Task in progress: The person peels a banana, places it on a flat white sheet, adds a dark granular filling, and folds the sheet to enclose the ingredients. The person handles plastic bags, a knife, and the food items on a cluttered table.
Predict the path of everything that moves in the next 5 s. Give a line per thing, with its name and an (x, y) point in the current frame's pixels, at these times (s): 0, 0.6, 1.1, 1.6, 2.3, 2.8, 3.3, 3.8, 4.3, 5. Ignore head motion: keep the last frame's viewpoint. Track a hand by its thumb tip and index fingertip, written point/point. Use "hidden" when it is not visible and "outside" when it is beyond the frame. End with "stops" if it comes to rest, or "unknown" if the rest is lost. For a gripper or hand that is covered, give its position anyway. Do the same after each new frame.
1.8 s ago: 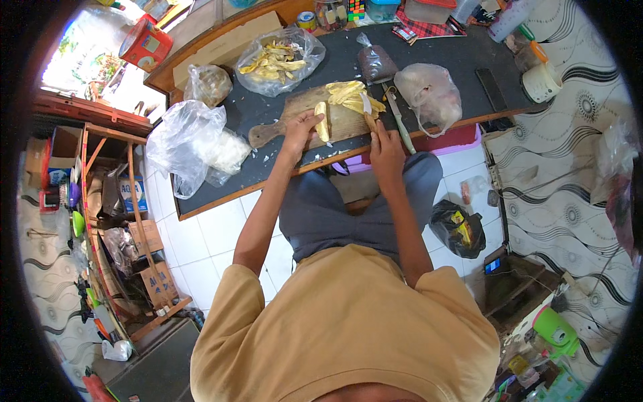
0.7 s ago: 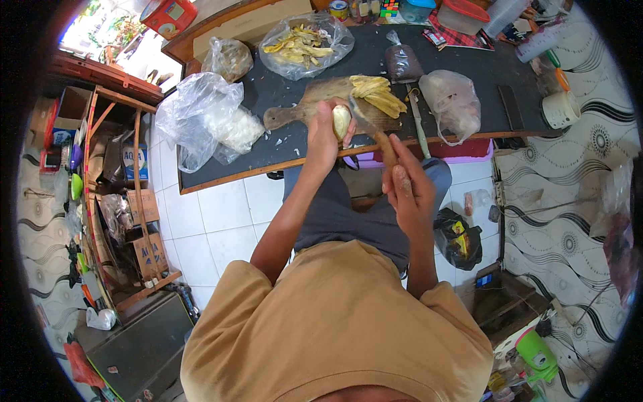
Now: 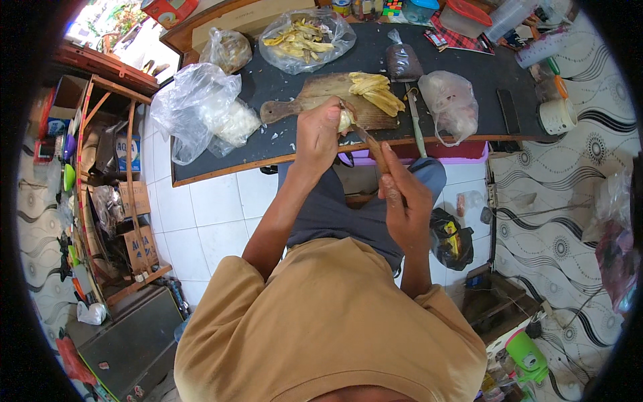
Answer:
peeled banana: (345, 121) (340, 114) (339, 120) (338, 120) (336, 120) (342, 118) (340, 114) (325, 127) (326, 132) (331, 135)
wooden-handled knife: (370, 142) (357, 142) (355, 147) (355, 154) (354, 162) (356, 157) (363, 150) (488, 131) (480, 117) (481, 123)
left hand: (330, 106)/(350, 118) (311, 90)/(354, 112) (309, 86)/(352, 110) (308, 85)/(349, 107) (307, 85)/(342, 105) (318, 81)/(350, 95) (333, 95)/(346, 84) (334, 130)/(338, 99) (325, 141)/(335, 109) (328, 145)/(346, 112)
right hand: (384, 180)/(383, 147) (366, 179)/(369, 144) (362, 177)/(365, 146) (361, 182)/(364, 152) (360, 198)/(363, 164) (359, 190)/(364, 165) (370, 186)/(376, 161) (483, 139)/(494, 134) (476, 116)/(485, 111) (348, 144)/(346, 130)

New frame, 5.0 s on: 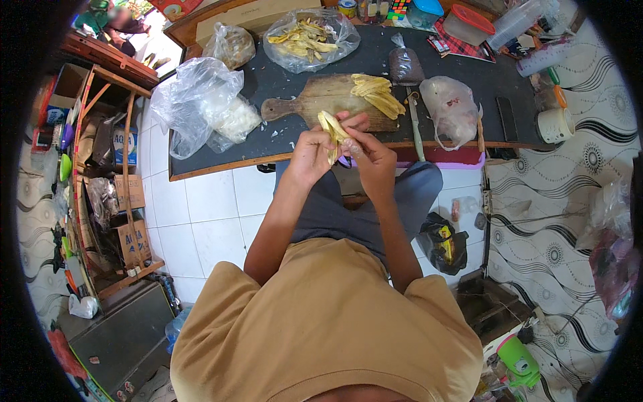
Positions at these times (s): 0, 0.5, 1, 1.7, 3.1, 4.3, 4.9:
peeled banana: (333, 135) (340, 137) (346, 138) (348, 135) hidden hidden hidden
clear bag of white wrappers: (234, 121) (234, 121) (234, 121) (234, 121) (234, 121) (261, 89) (263, 101)
large empty translucent plastic bag: (192, 100) (192, 100) (192, 100) (192, 100) (179, 109) (174, 120) (174, 120)
left hand: (330, 144)/(348, 113) (338, 133)/(333, 115) (341, 138)/(336, 117) (344, 129)/(346, 117) (200, 115)/(202, 112) (238, 132)/(208, 136) (244, 143)/(229, 149)
right hand: (348, 144)/(348, 130) (355, 141)/(357, 128) (353, 137)/(352, 126) (379, 128)/(373, 125) (320, 133)/(319, 113) (289, 73)/(279, 69) (270, 107)/(276, 88)

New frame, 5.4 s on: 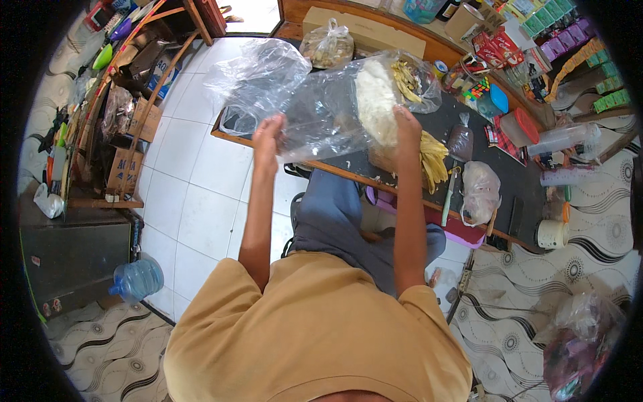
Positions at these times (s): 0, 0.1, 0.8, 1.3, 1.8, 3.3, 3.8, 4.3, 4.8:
clear bag of white wrappers: (352, 106) (349, 106) (304, 108) (317, 96) (338, 128) (289, 122) (288, 127) (291, 123) (301, 141)
large empty translucent plastic bag: (257, 78) (257, 78) (257, 78) (239, 88) (311, 16) (352, 43) stops
left hand: (277, 117)/(280, 117) (262, 108)/(266, 109) (345, 74)/(336, 78) (258, 94)/(249, 91) (317, 26)/(321, 16) (280, 171)/(270, 169) (263, 165)/(256, 171) (270, 154)/(263, 153) (273, 133)/(267, 128)
right hand: (396, 109)/(391, 106) (398, 111)/(391, 106) (351, 93)/(341, 89) (364, 84)/(353, 81) (385, 119)/(375, 121) (294, 179)/(310, 147) (328, 179)/(334, 168) (346, 126)/(348, 117) (375, 150)/(376, 130)

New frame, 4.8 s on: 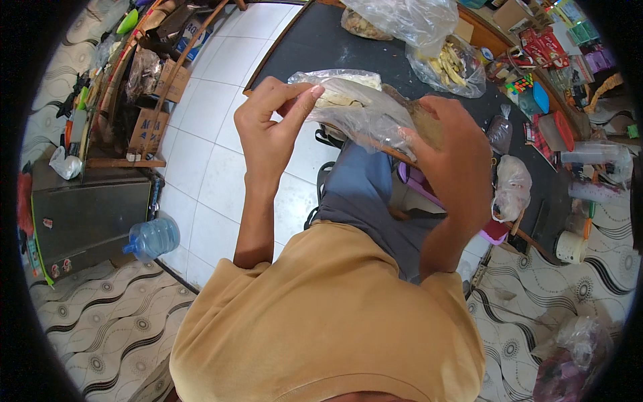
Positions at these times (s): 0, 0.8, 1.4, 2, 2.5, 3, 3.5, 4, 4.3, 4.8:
clear bag of white wrappers: (347, 106) (355, 125) (364, 125) (367, 121) (375, 125) (368, 134) (373, 130) (378, 128) (374, 124) (371, 123)
left hand: (317, 93)/(311, 87) (389, 215)/(394, 201) (327, 91)/(320, 87) (324, 101)/(327, 106) (328, 104)/(332, 111) (327, 108)/(333, 113) (328, 101)/(334, 105) (326, 101)/(331, 105) (325, 101)/(330, 106) (324, 100)/(326, 109)
right hand: (425, 125)/(429, 105) (352, 130)/(352, 119) (356, 110)/(354, 108) (358, 106)/(363, 100) (352, 122)/(361, 106) (351, 127)/(364, 107) (366, 115)/(374, 104) (386, 107)/(385, 107) (395, 111)/(401, 108) (354, 137)/(363, 109)

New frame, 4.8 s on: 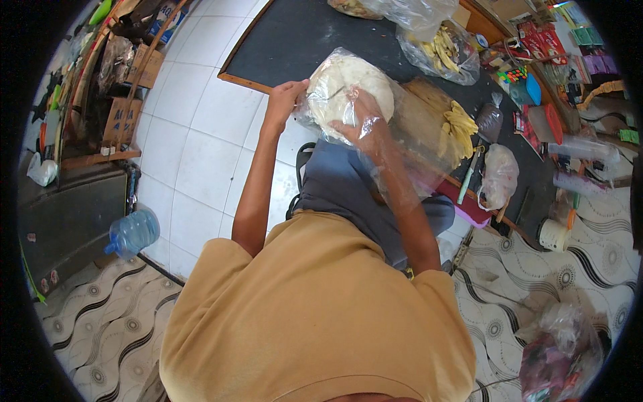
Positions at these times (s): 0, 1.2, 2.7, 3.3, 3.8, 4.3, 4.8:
clear bag of white wrappers: (357, 107) (357, 107) (361, 109) (333, 68) (351, 51) stops
round white wrapper sheet: hidden hidden hidden (425, 102) (444, 113) (444, 116) (412, 100)
left hand: (306, 81)/(308, 92) (303, 84)/(306, 84) (313, 78)/(306, 80) (274, 46)/(272, 56) (331, 55)/(315, 41) (375, 81)/(360, 62) (394, 79)/(418, 87)
right hand: (338, 122)/(349, 92) (354, 109)/(356, 101) (393, 110)/(389, 109) (450, 100)/(441, 94) (467, 106)/(455, 101) (460, 109)/(452, 102) (403, 130)/(405, 120)

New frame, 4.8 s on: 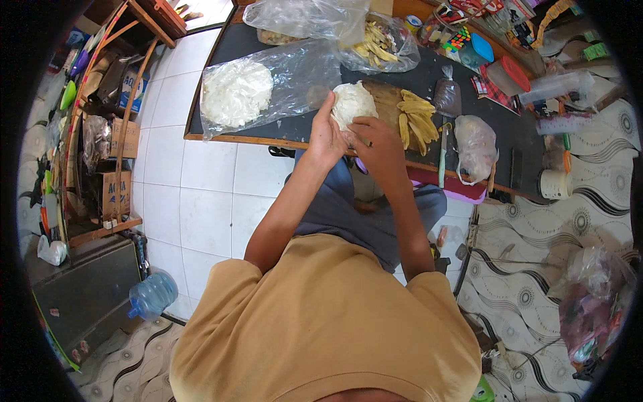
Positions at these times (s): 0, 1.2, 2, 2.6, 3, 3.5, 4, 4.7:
round white wrapper sheet: (354, 106) (378, 113) (294, 65) (277, 96) (281, 96) (284, 96) stops
thin dark leaf strip: hidden (395, 95) (310, 43) (296, 91) (297, 91) (297, 81) (397, 28) hidden
left hand: (331, 93)/(357, 92) (352, 101)/(354, 98) (241, 66)/(240, 62) (254, 110)/(248, 110) (254, 112)/(248, 113) (252, 113)/(248, 113) (252, 113)/(247, 115) (256, 105)/(254, 110)
right hand: (353, 137)/(353, 127) (416, 101)/(408, 99) (353, 45)/(345, 42) (304, 91)/(305, 76) (303, 97)/(301, 93) (316, 85)/(315, 79) (398, 28)/(398, 23) (325, 73)/(326, 67)

